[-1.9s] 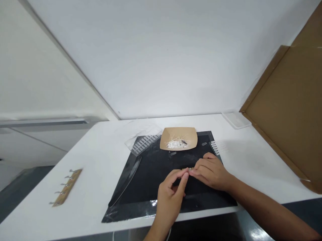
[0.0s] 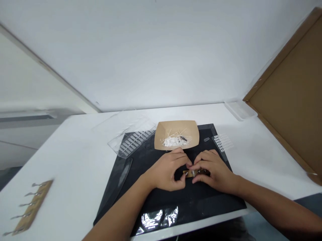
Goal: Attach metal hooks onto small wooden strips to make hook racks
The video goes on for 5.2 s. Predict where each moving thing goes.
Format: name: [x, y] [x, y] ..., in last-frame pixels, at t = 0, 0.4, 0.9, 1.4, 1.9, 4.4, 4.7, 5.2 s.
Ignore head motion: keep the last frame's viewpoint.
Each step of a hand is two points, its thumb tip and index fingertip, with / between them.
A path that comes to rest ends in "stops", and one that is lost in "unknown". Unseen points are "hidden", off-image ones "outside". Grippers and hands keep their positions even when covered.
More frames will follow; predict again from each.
wooden strip with metal hooks: [195, 173] [197, 172] [196, 173] [197, 172] [199, 172] [196, 168] [197, 168] [196, 159]
wooden strip with metal hooks: [33, 207] [33, 207] [33, 207] [33, 207] [33, 207] hidden [59, 194] [196, 184]
left hand: [183, 176]/[193, 170] [183, 177]/[193, 171] [194, 179]/[194, 171] [196, 174]/[197, 172] [196, 174]/[196, 173] unknown
right hand: [191, 181]/[190, 170] [206, 176]/[205, 165] [205, 180]/[204, 168] [203, 179]/[206, 169] [211, 178]/[209, 169] [205, 172]/[206, 175] [206, 172]/[205, 174] [210, 157]/[210, 158]

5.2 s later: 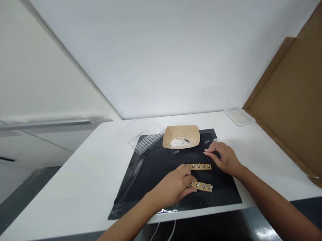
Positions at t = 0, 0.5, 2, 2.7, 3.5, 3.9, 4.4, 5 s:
wooden strip with metal hooks: [199, 186] [199, 165] [194, 166] [192, 167] [190, 168] hidden hidden hidden
left hand: [197, 191]/[196, 184] [198, 170]/[197, 164] [189, 170]/[189, 169] [189, 171]/[187, 169] [188, 170]/[181, 170] stops
right hand: [207, 153]/[207, 154] [206, 152]/[206, 153] [197, 169]/[201, 170] [186, 173]/[191, 170] [186, 172]/[190, 174] [186, 172]/[191, 176] [187, 170]/[192, 176] [187, 169]/[191, 176]

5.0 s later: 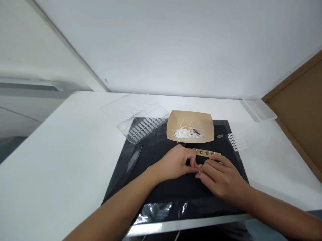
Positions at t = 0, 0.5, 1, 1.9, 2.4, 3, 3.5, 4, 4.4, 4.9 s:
wooden strip with metal hooks: hidden hidden [206, 167] [212, 168] [212, 167] [212, 167] [215, 168] [215, 168] [214, 167] [216, 169]
left hand: [199, 170]/[192, 169] [200, 171]/[191, 169] [201, 171]/[190, 168] [203, 174]/[204, 170] [202, 173]/[205, 173] [203, 173]/[204, 174] [203, 173]/[203, 174] [202, 172]/[203, 173] [202, 173]/[204, 174] [204, 174]/[206, 176]
right hand: [200, 171]/[205, 180] [199, 173]/[205, 174] [201, 173]/[208, 177] [218, 165]/[223, 166] [217, 194]/[218, 178] [216, 169]/[220, 170] [221, 174]/[225, 171] [225, 166]/[227, 170] [229, 159]/[231, 164] [231, 152]/[232, 157]

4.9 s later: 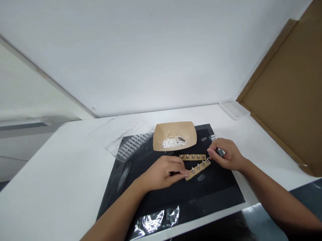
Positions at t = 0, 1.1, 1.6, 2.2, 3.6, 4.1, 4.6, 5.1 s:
right hand: [208, 151]/[211, 156] [204, 156]/[206, 157] [192, 185]/[194, 173] [196, 173]/[197, 175] [197, 172]/[198, 179] [196, 170]/[198, 183] [196, 168]/[195, 180] [196, 173]/[195, 182]

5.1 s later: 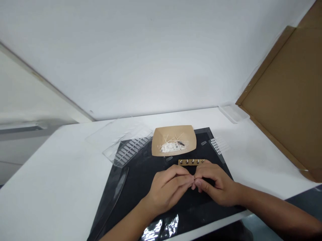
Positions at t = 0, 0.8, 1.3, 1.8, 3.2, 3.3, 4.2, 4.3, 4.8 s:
left hand: [188, 181]/[193, 180] [188, 181]/[191, 184] [183, 172]/[186, 175] [165, 146]/[163, 148] [182, 168]/[186, 167] [187, 175]/[191, 171] [192, 184]/[197, 179] [192, 185]/[197, 180] [187, 185]/[192, 183]
right hand: [196, 181]/[195, 191] [196, 172]/[197, 184] [203, 167]/[199, 173] [202, 168]/[198, 173] [198, 170]/[193, 168] [197, 171]/[192, 169] [192, 179]/[192, 183] [192, 180]/[192, 183] [198, 182]/[195, 173]

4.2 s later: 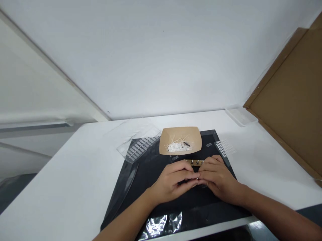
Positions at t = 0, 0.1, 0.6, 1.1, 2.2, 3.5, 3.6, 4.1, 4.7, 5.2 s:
left hand: [196, 183]/[201, 178] [196, 183]/[202, 179] [192, 184]/[197, 182] [192, 188]/[195, 186] [194, 196]/[191, 187] [199, 201]/[195, 183] [200, 198]/[197, 183] [197, 188]/[198, 184] [197, 183]/[199, 180] [195, 180]/[199, 179]
right hand: [197, 178]/[197, 182] [197, 179]/[197, 182] [203, 182]/[200, 173] [201, 184]/[198, 180] [197, 182]/[198, 184] [196, 185]/[201, 184] [196, 185]/[202, 183] [196, 186]/[199, 181] [198, 179]/[199, 177] [196, 182]/[199, 177]

